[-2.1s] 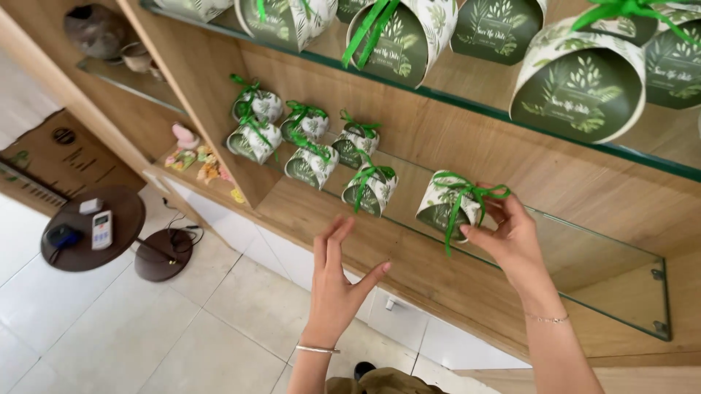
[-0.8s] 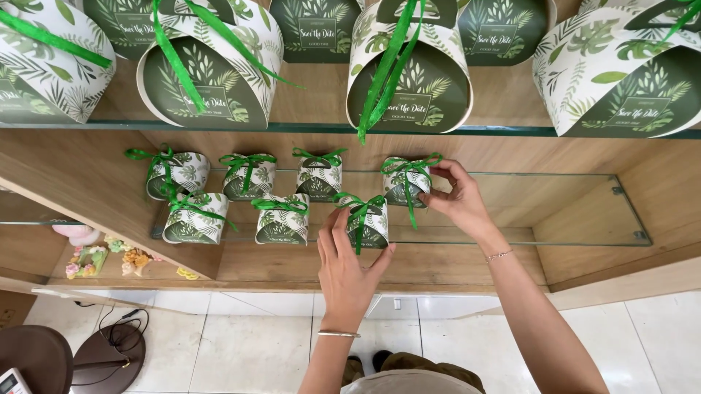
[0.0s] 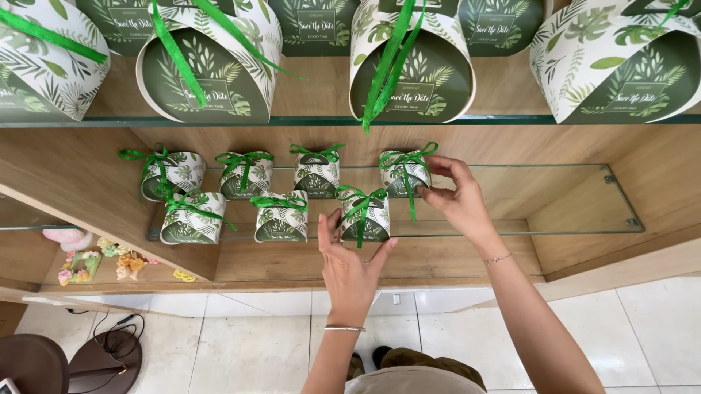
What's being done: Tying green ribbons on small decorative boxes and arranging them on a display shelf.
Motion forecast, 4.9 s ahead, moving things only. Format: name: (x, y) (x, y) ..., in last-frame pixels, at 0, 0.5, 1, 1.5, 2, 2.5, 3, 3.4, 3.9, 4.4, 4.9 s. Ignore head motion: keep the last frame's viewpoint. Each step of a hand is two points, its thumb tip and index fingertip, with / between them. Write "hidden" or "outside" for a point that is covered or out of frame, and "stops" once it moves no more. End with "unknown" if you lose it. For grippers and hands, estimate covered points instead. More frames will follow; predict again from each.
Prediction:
left hand: (395, 240)/(321, 216) (394, 238)/(321, 219) (395, 242)/(319, 217) (466, 306)/(462, 291) outside/(611, 388) outside outside outside outside outside outside
right hand: (422, 192)/(427, 160) (416, 202)/(426, 166) (418, 203)/(432, 165) (505, 302)/(520, 285) outside outside outside outside outside outside outside

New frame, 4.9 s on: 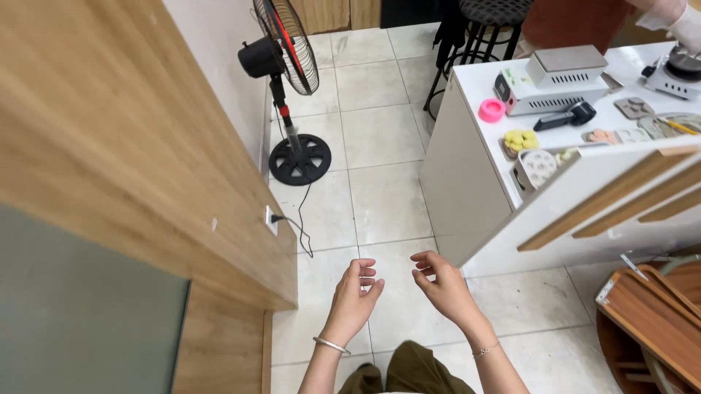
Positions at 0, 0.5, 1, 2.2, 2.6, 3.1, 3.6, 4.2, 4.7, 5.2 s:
left hand: (382, 281)/(372, 264) (384, 129)/(373, 119) (379, 54)/(372, 50) outside outside outside outside outside outside outside
right hand: (415, 271)/(413, 261) (410, 120)/(409, 117) (410, 48)/(409, 48) outside outside outside outside outside outside outside

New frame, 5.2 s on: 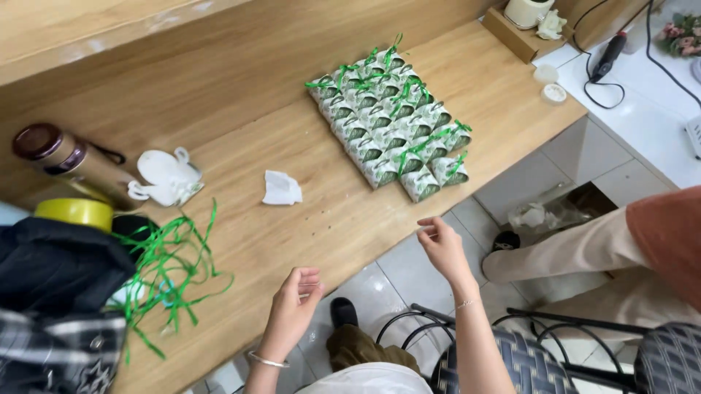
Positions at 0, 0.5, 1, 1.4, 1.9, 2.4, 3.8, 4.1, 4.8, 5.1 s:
small leaf-patterned gift box: (419, 184) (419, 184) (421, 183) (371, 211) (292, 245) (266, 290) (253, 272) stops
green ribbon strand: hidden hidden hidden hidden hidden (172, 256) (190, 252) (195, 258) (268, 284) (275, 286)
left hand: (321, 287)/(316, 274) (335, 227)/(330, 222) (329, 228)/(325, 223) (344, 225)/(320, 193) (307, 249)/(279, 221) (254, 287)/(246, 276) (232, 300)/(217, 293) (240, 303)/(232, 303) (248, 353)/(242, 356) (236, 341)/(231, 343)
right hand: (420, 232)/(420, 223) (451, 170)/(455, 156) (425, 181)/(426, 176) (376, 198)/(374, 193) (295, 226)/(289, 221) (264, 271)/(255, 270) (263, 280)/(250, 272) (266, 290)/(257, 285) (300, 229)/(288, 233) (306, 230)/(294, 235)

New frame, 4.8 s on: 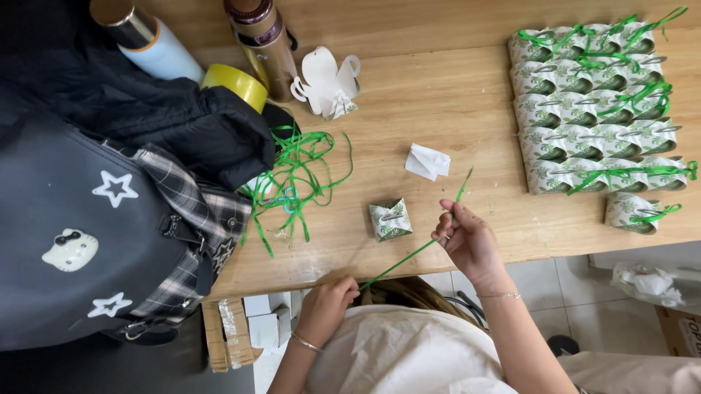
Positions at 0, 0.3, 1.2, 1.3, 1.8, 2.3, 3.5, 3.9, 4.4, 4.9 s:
small leaf-patterned gift box: (390, 219) (390, 219) (399, 219) (399, 219) (401, 220) (405, 219) (424, 231) stops
green ribbon strand: (416, 252) (422, 258) (391, 248) (391, 247) (392, 247) (391, 246) (388, 220) (392, 217) (418, 210) (417, 202)
left hand: (358, 294)/(352, 294) (351, 277)/(345, 277) (385, 220)/(397, 215) (387, 221)/(397, 216) (383, 218)/(388, 214) (387, 220)/(394, 215) (338, 185)/(338, 183) (332, 179)/(340, 173) (368, 192)/(371, 191) (392, 200)/(391, 197)
right hand: (459, 206)/(444, 205) (467, 211)/(452, 211) (403, 229)/(396, 234) (403, 229)/(396, 235) (397, 223)/(402, 243) (396, 223)/(398, 243) (418, 242)/(415, 254) (437, 228)/(427, 239) (459, 189)/(419, 208) (420, 205)/(413, 195)

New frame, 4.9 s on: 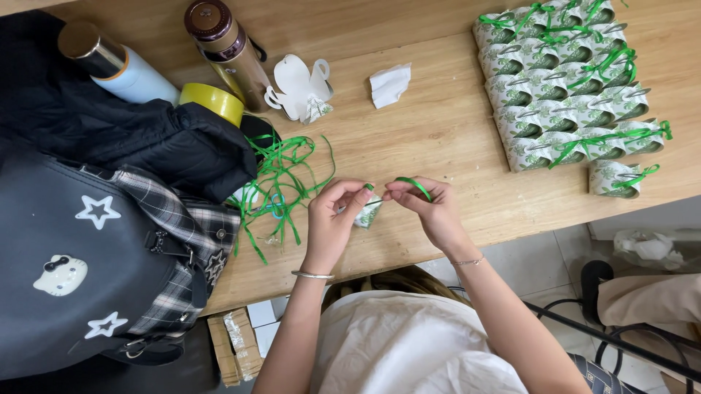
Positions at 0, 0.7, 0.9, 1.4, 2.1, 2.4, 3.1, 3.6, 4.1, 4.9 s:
green ribbon strand: (392, 192) (375, 194) (381, 193) (385, 197) (391, 216) (392, 208) (387, 216) stops
left hand: (368, 193)/(367, 190) (382, 203)/(372, 171) (386, 209)/(380, 194) (379, 201)/(377, 199) (386, 203)/(386, 201) (377, 220)/(377, 221) (376, 234)/(383, 236) (356, 234)/(359, 235) (354, 290)/(349, 290) (341, 293)/(331, 278)
right hand: (398, 195)/(391, 186) (382, 200)/(375, 201) (387, 197)/(380, 197) (390, 204)/(390, 182) (397, 220)/(390, 209) (414, 197)/(412, 196) (392, 235)/(388, 215) (420, 201)/(410, 203) (411, 168)/(410, 173) (416, 171)/(412, 157)

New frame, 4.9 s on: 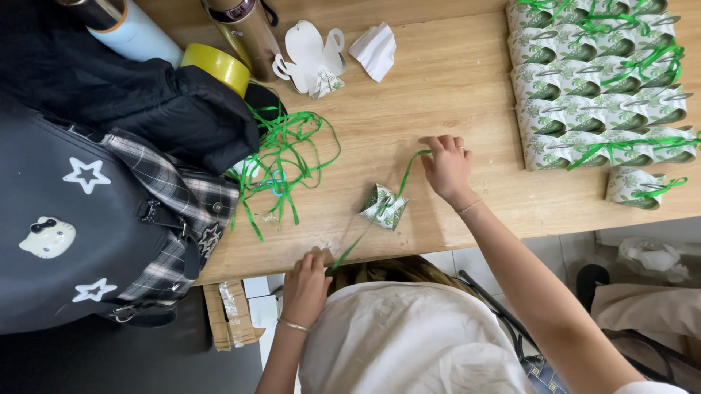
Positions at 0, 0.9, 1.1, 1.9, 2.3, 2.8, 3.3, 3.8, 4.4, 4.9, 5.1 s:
green ribbon strand: (384, 206) (390, 196) (390, 197) (391, 200) (391, 194) (392, 190) (391, 188) (393, 189) (392, 183) (393, 188) (392, 190)
left hand: (334, 276)/(326, 260) (380, 206)/(373, 205) (380, 207)/(373, 206) (374, 201)/(375, 206) (385, 193)/(392, 186) (379, 189)/(386, 182) (379, 186)/(387, 178) (378, 185)/(385, 176) (390, 191)/(378, 185) (394, 196)/(395, 183) (393, 195)/(396, 185)
right hand: (424, 159)/(422, 143) (395, 205)/(394, 194) (401, 205)/(397, 190) (417, 202)/(419, 208) (412, 186)/(402, 187) (410, 181)/(402, 180) (408, 178)/(399, 180) (415, 176)/(407, 176) (401, 185)/(398, 182) (401, 193)/(397, 182) (402, 193)/(402, 182)

